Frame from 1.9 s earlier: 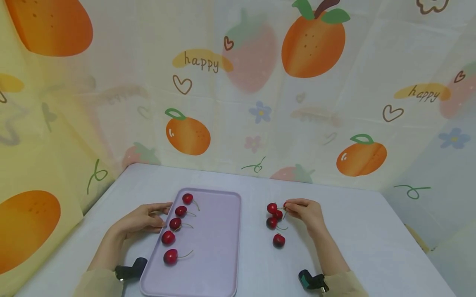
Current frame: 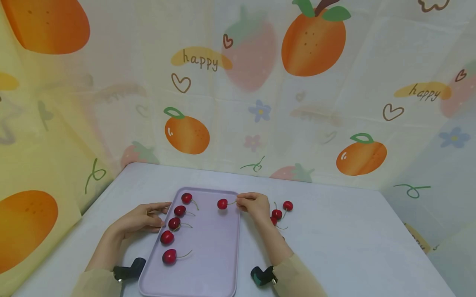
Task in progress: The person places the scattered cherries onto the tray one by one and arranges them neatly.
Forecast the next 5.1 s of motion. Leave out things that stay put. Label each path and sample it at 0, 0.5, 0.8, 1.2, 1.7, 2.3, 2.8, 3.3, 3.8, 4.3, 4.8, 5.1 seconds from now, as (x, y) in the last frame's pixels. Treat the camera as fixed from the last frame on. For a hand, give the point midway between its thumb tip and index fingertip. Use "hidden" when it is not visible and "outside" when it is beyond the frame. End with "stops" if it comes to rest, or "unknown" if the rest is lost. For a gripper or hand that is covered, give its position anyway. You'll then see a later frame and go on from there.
right hand: (234, 196) (230, 196) (229, 196) (228, 198) (229, 198) (232, 198) (234, 197) (244, 192) (263, 194) (280, 204) (285, 213) (285, 218)

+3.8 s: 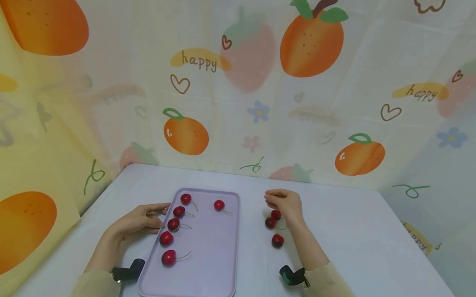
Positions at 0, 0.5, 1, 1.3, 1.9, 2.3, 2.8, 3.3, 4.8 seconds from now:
right hand: (262, 194) (279, 204) (284, 214) (284, 218) (280, 225) (280, 226) (281, 226) (281, 225) (276, 214)

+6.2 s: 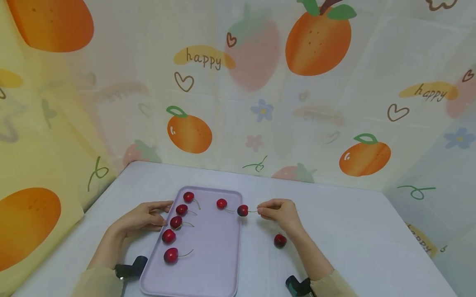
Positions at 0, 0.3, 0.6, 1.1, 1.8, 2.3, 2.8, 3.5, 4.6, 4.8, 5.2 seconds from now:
dark red cherry: (242, 210) (234, 211) (226, 211) (214, 211) (215, 214) stops
right hand: (254, 208) (245, 208) (238, 207) (226, 207) (226, 210) (227, 211) (228, 211) (229, 210) (236, 205) (241, 205) (254, 204)

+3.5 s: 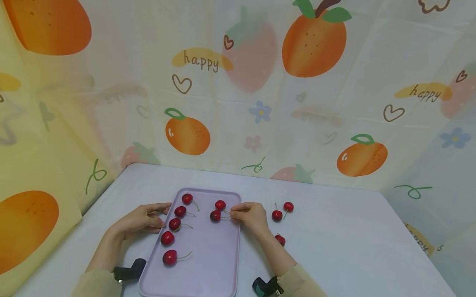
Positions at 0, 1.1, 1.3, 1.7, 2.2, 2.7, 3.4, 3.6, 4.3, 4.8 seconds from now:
right hand: (228, 211) (234, 206) (240, 206) (252, 205) (263, 212) (271, 222) (274, 234) (274, 236) (271, 238) (272, 241)

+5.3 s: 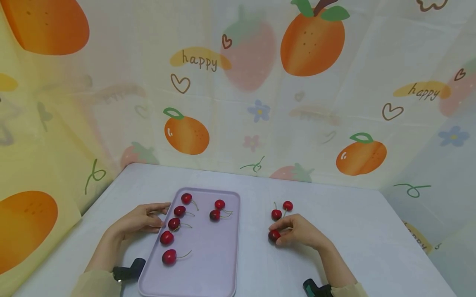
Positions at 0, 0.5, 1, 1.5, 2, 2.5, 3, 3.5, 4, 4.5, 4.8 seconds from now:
dark red cherry: (274, 236) (266, 229) (255, 223) (243, 221) (232, 221) (220, 222) (215, 226) (215, 229) stops
right hand: (269, 235) (260, 227) (249, 222) (237, 219) (227, 219) (214, 221) (209, 225) stops

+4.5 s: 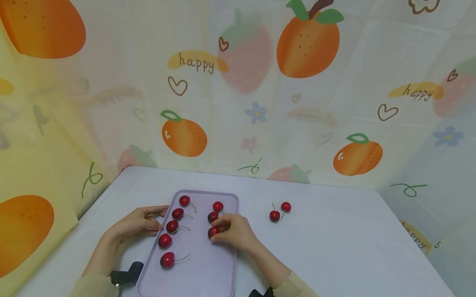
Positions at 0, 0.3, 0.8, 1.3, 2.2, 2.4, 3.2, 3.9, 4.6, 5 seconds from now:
right hand: (208, 232) (208, 229) (211, 222) (223, 213) (262, 201) (270, 201) (284, 210) (280, 215) stops

